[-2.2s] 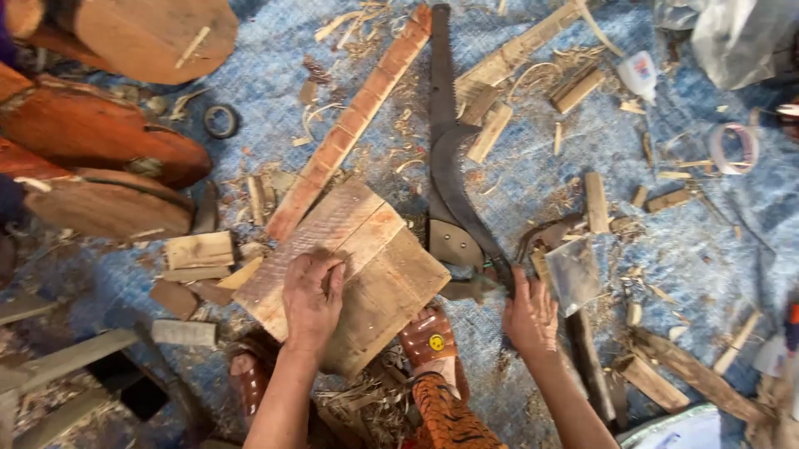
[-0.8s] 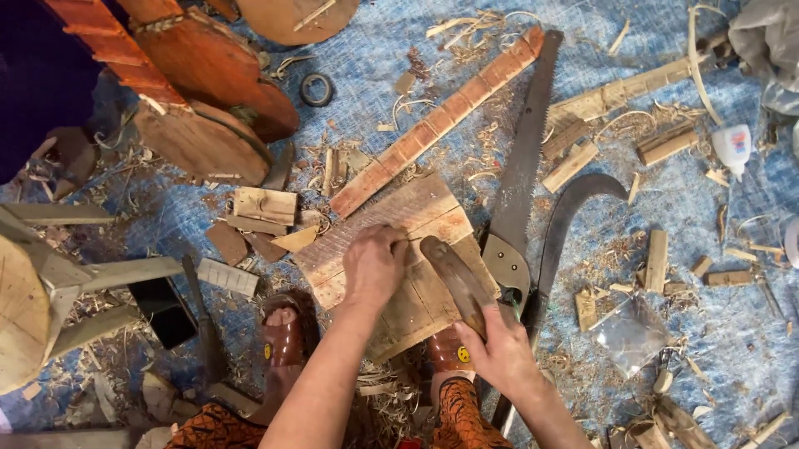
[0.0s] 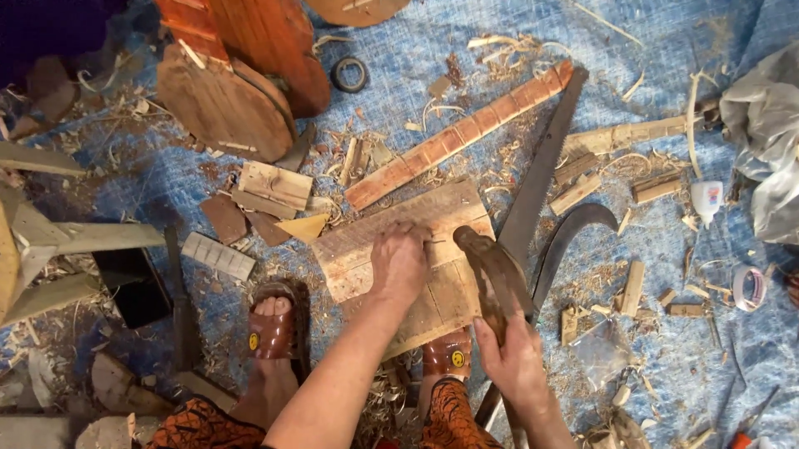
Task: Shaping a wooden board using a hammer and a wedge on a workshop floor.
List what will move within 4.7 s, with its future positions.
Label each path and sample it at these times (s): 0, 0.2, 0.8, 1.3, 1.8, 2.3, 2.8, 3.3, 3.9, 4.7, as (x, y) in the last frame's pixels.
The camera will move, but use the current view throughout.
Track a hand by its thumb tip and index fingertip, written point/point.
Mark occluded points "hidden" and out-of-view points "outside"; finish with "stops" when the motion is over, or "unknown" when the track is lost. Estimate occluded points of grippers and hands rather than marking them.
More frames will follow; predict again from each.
claw hammer with wooden handle: (496, 284) (473, 279) (489, 278) (474, 277) (473, 268) (474, 271) (469, 271) (488, 274) (503, 284) (480, 279)
right hand: (480, 316)/(495, 289) (468, 307)/(479, 289) (473, 314)/(485, 305) (465, 310)/(486, 287) (466, 304)/(489, 275) (469, 306)/(489, 277) (465, 306)/(477, 285) (474, 305)/(493, 276) (484, 325)/(499, 310) (469, 322)/(489, 295)

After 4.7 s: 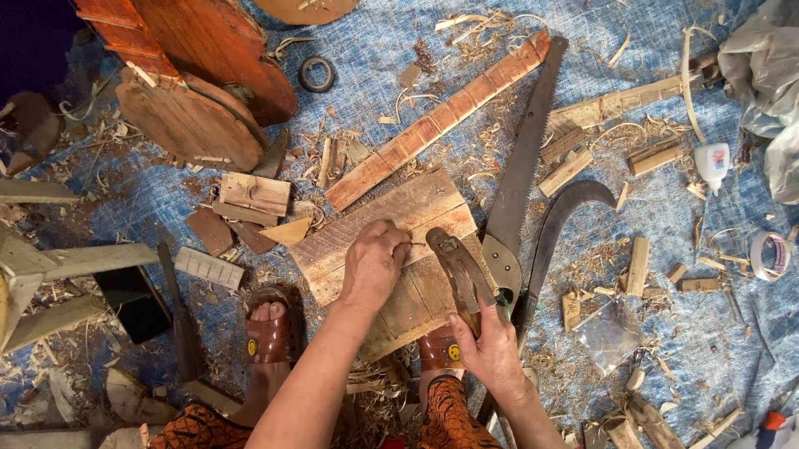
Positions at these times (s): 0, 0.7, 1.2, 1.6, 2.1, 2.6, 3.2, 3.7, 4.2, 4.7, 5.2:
claw hammer with wooden handle: (462, 274) (451, 273) (459, 276) (452, 278) (466, 282) (475, 284) (466, 280) (466, 287) (465, 299) (456, 309) (442, 274)
left hand: (405, 244)/(408, 240) (394, 251)/(409, 252) (394, 243)/(404, 252) (386, 237)/(404, 243) (407, 249)/(408, 251) (409, 252)/(415, 235) (405, 243)/(409, 244) (385, 225)/(389, 220) (372, 219)/(355, 194) stops
right hand: (456, 318)/(475, 289) (455, 310)/(466, 295) (457, 314)/(466, 300) (451, 316)/(466, 279) (460, 322)/(473, 287) (463, 330)/(482, 289) (461, 323)/(481, 289) (462, 329)/(469, 312) (459, 334)/(458, 309) (443, 337)/(440, 309) (459, 315)/(469, 281)

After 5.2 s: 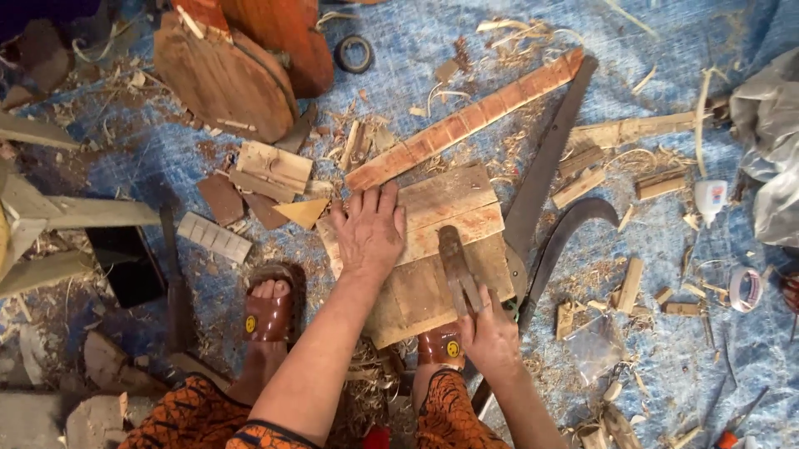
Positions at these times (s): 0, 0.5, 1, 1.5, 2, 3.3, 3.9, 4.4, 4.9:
claw hammer with wooden handle: (459, 272) (532, 296) (532, 298) (514, 296) (513, 298) (502, 291) (481, 278) (480, 280) (484, 275)
left hand: (401, 207)/(390, 182) (448, 237)/(452, 237) (437, 230)/(453, 227) (455, 244)/(450, 223) (444, 234)/(449, 225) (451, 243)/(448, 241) (447, 241)/(450, 241) (432, 228)/(447, 233) (437, 238)/(445, 251)
right hand: (471, 315)/(486, 282) (503, 348)/(547, 306) (500, 347)/(547, 310) (488, 344)/(529, 307) (489, 344)/(520, 311) (481, 339)/(498, 310) (478, 312)/(498, 279) (479, 318)/(497, 281) (481, 313)/(488, 306)

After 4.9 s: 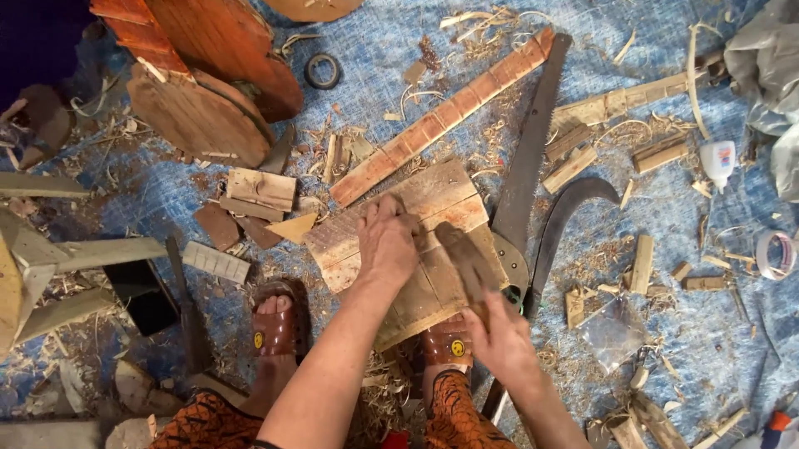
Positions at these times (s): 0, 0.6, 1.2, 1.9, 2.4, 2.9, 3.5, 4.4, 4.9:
claw hammer with wooden handle: (469, 267) (499, 278) (488, 276) (480, 273) (458, 257) (471, 257) (462, 244) (462, 249) (462, 254)
left hand: (412, 238)/(421, 250) (446, 230)/(438, 221) (419, 231)/(422, 224) (416, 231)/(417, 231) (417, 232)/(422, 222) (411, 227)/(419, 226) (426, 236)/(423, 228) (419, 229)/(420, 225) (412, 227)/(418, 225)
right hand: (470, 305)/(477, 297) (486, 324)/(510, 285) (481, 321)/(498, 287) (473, 316)/(486, 299) (457, 295)/(472, 270) (463, 300)/(484, 267) (458, 281)/(471, 244) (458, 289)/(475, 253) (463, 291)/(465, 289)

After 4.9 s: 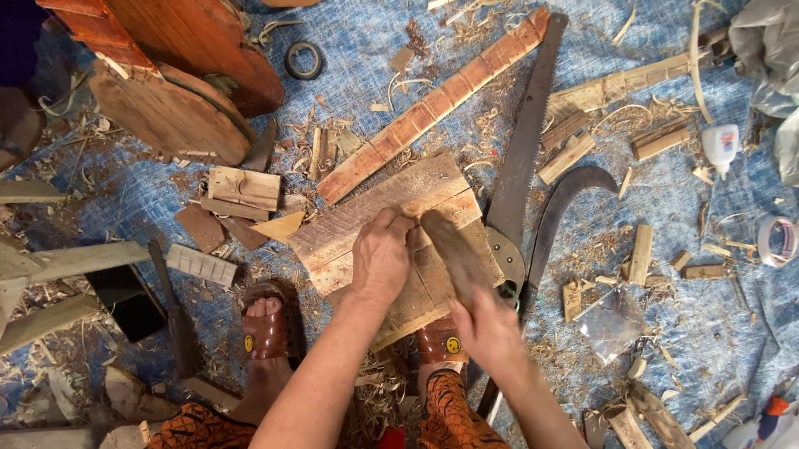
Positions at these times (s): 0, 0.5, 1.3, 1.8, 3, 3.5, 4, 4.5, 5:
claw hammer with wooden handle: (457, 256) (451, 250) (469, 266) (458, 253) (484, 262) (478, 265) (482, 263) (478, 263) (461, 257)
left hand: (404, 228)/(410, 226) (391, 238)/(410, 222) (399, 233)/(414, 229) (416, 236)/(418, 230) (410, 234)/(418, 231) (407, 230)/(413, 228) (408, 219)/(427, 221) (409, 230)/(410, 229) (415, 241)/(417, 236)
right hand: (459, 296)/(461, 292) (455, 295)/(471, 264) (462, 310)/(486, 276) (457, 296)/(476, 251) (471, 306)/(489, 273) (467, 312)/(487, 276) (468, 309)/(490, 267) (464, 311)/(488, 273) (458, 301)/(479, 266)

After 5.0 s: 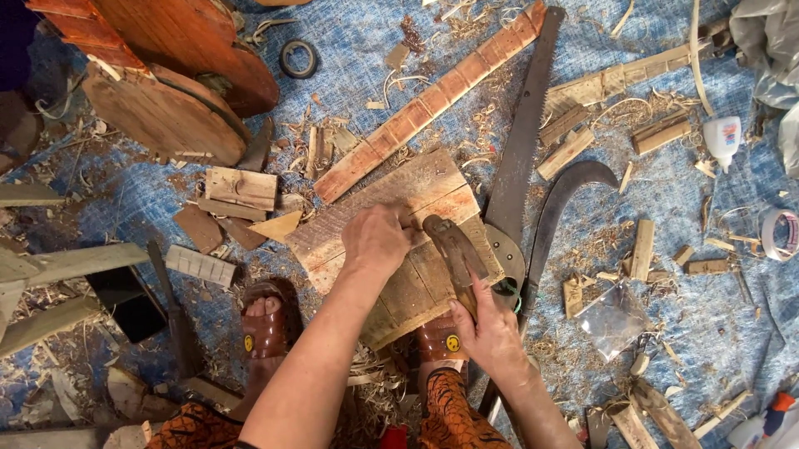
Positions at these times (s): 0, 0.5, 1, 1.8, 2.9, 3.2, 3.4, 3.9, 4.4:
claw hammer with wooden handle: (458, 257) (453, 263) (485, 273) (476, 275) (486, 272) (466, 264) (469, 259) (472, 261) (459, 254)
left hand: (412, 240)/(414, 236) (414, 229)/(413, 237) (389, 236)/(405, 245) (406, 245)/(408, 252) (416, 232)/(416, 232) (415, 232)/(415, 231) (417, 231)/(414, 233) (402, 228)/(408, 238) (404, 227)/(404, 220)
right hand: (456, 301)/(477, 266) (454, 307)/(470, 272) (475, 317)/(483, 288) (467, 313)/(475, 276) (475, 318)/(485, 317) (462, 314)/(483, 291) (462, 310)/(481, 289) (465, 310)/(484, 280) (458, 298)/(478, 266)

